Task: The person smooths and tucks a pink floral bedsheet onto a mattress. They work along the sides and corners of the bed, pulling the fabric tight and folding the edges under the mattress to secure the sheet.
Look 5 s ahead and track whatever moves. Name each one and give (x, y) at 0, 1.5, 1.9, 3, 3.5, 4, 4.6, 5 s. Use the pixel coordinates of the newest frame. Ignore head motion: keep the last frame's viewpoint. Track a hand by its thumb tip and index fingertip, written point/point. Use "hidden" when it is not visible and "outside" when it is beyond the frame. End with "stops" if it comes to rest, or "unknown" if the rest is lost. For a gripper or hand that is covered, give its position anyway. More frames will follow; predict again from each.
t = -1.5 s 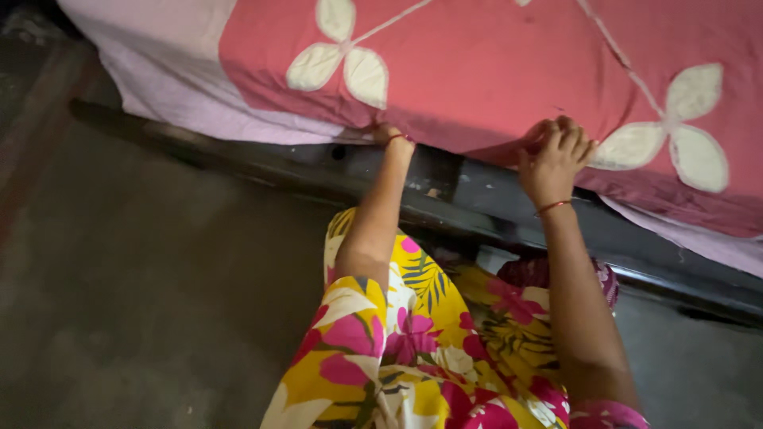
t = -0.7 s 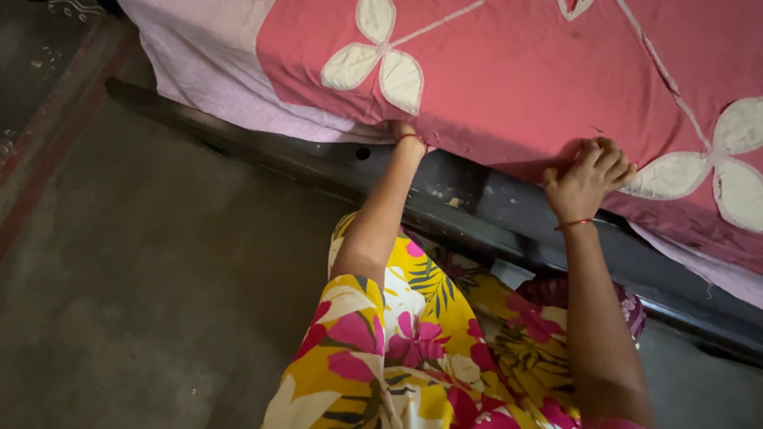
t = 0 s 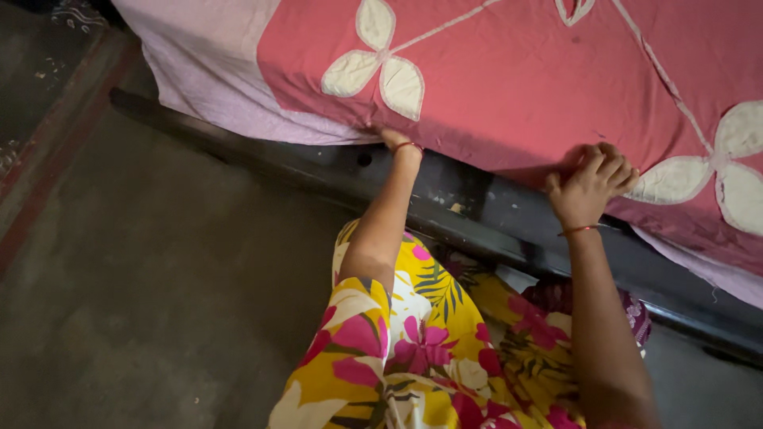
pink floral bedsheet: (501, 77) (521, 68) (515, 77) (555, 37) (544, 42) (540, 37) (558, 2) (541, 28)
left hand: (368, 119)/(377, 119) (343, 90)/(355, 88) (341, 92)/(363, 90) (475, 54)/(465, 23) (578, 176)/(614, 128) (567, 170)/(614, 118) (658, 177)/(658, 151) (619, 166)/(620, 173)
right hand: (557, 175)/(587, 152) (526, 158)/(573, 125) (539, 162)/(577, 130) (541, 162)/(585, 112) (610, 195)/(648, 158) (614, 263)/(648, 237) (631, 275)/(679, 257) outside/(743, 253)

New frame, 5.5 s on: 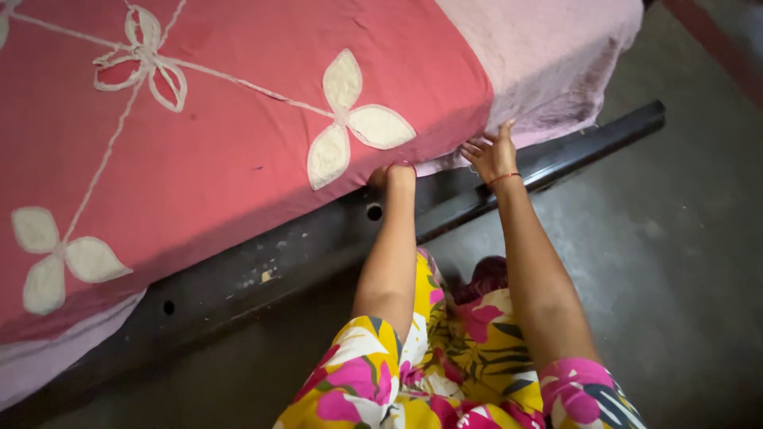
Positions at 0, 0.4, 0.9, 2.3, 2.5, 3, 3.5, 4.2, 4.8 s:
pink floral bedsheet: (232, 125) (237, 130) (229, 132) (232, 138) (243, 136) (251, 134) (244, 134) (235, 135) (216, 131)
left hand: (376, 166)/(384, 162) (377, 172)/(385, 164) (373, 175)/(380, 162) (377, 169)/(399, 165) (367, 178)/(385, 169) (359, 181)/(370, 168) (359, 183)/(363, 168) (361, 175)/(383, 168) (374, 174)/(401, 174)
right hand: (514, 120)/(481, 134) (514, 120)/(484, 126) (519, 115)/(487, 122) (489, 116)/(456, 139) (484, 120)/(451, 131) (487, 125)/(457, 134) (485, 126)/(464, 117) (485, 132)/(464, 116) (508, 127)/(510, 127)

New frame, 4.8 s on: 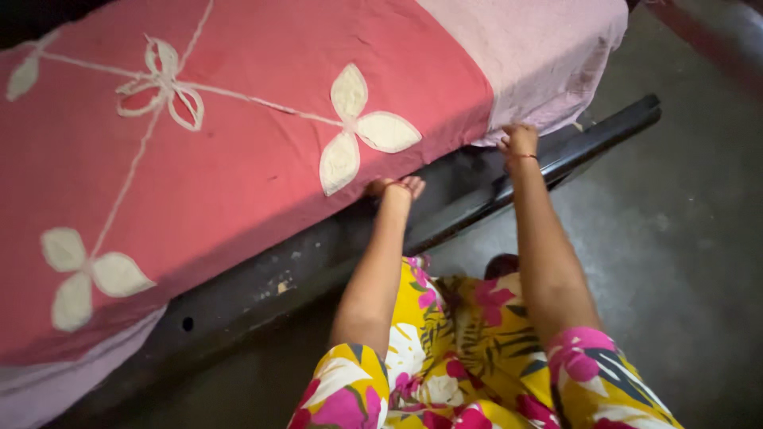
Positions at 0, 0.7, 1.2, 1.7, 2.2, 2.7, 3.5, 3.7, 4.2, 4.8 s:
pink floral bedsheet: (227, 143) (277, 110) (269, 116) (267, 117) (270, 114) stops
left hand: (378, 174)/(405, 173) (453, 136)/(457, 134) (450, 151)/(438, 148) (429, 150)/(448, 143) (451, 145)/(445, 127) (454, 144)/(452, 133) (455, 144)/(446, 129) (456, 146)/(446, 130) (445, 150)/(437, 136) (447, 147)/(437, 136)
right hand: (504, 116)/(506, 117) (539, 92)/(519, 104) (549, 85)/(528, 94) (559, 82)/(530, 88) (586, 79)/(535, 76) (588, 74)/(564, 53) (588, 69)/(557, 67) (593, 67)/(565, 53) (578, 68)/(569, 75) (601, 62)/(579, 61)

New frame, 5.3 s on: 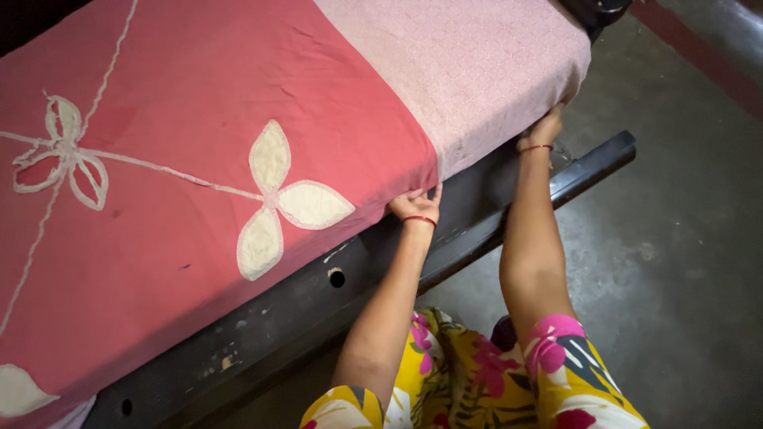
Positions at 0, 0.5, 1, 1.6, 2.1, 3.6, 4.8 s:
pink floral bedsheet: (215, 161) (215, 163) (214, 160) (217, 162) (215, 166) (194, 189) (115, 243)
left hand: (402, 183)/(406, 171) (406, 185)/(405, 174) (399, 186)/(405, 177) (391, 187)/(403, 178) (387, 189)/(401, 182) (433, 195)/(429, 200) (293, 259)/(261, 234)
right hand: (567, 95)/(549, 90) (578, 95)/(562, 76) (579, 88)/(558, 85) (576, 90)/(568, 81) (578, 91)/(565, 78) (404, 165)/(401, 144) (365, 277)/(331, 248)

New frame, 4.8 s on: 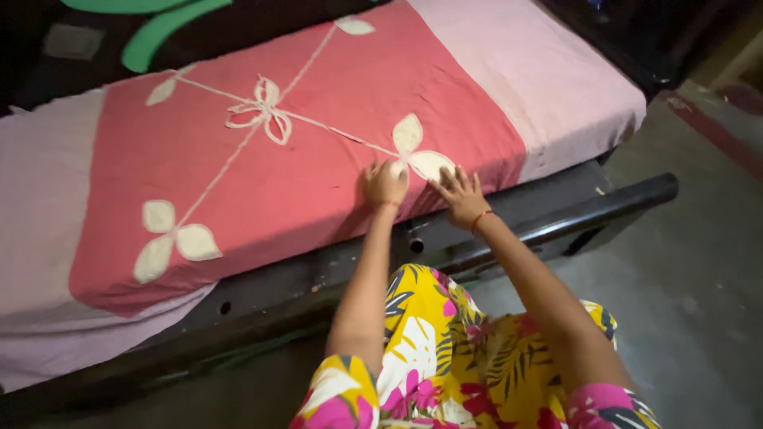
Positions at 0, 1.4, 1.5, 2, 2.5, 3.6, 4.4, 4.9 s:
pink floral bedsheet: (298, 155) (298, 155) (298, 155) (221, 159) (222, 171) (220, 181) (235, 188) (233, 191)
left hand: (410, 173)/(392, 152) (319, 213)/(310, 194) (283, 223)/(283, 214) (151, 296)/(167, 292) (127, 325)/(153, 311) (125, 307)/(168, 292) (126, 309)/(175, 296) (140, 306)/(180, 292)
right hand: (453, 208)/(435, 177) (336, 230)/(326, 182) (327, 227)/(319, 174) (252, 242)/(240, 206) (233, 241)/(238, 206) (194, 277)/(196, 266) (212, 312)/(212, 282) (194, 299)/(211, 289)

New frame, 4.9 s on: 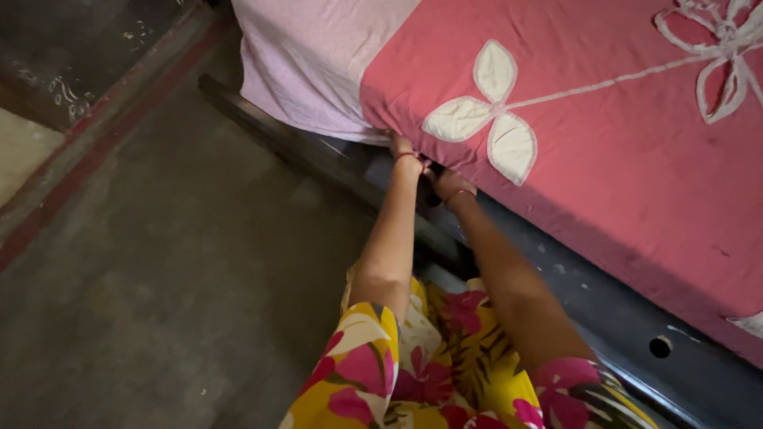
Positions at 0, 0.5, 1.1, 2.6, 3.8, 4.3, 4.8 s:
pink floral bedsheet: (560, 101) (557, 103) (577, 103) (655, 130) (739, 148) stops
left hand: (383, 126)/(410, 137) (380, 120)/(404, 121) (372, 121)/(392, 111) (491, 114)/(481, 86) (490, 111)/(479, 82) (704, 214)/(706, 174) (695, 216)/(695, 172)
right hand: (427, 169)/(438, 167) (437, 195)/(451, 166) (464, 168)/(494, 124) (479, 165)/(492, 133) (751, 257)/outside outside (762, 233)/outside

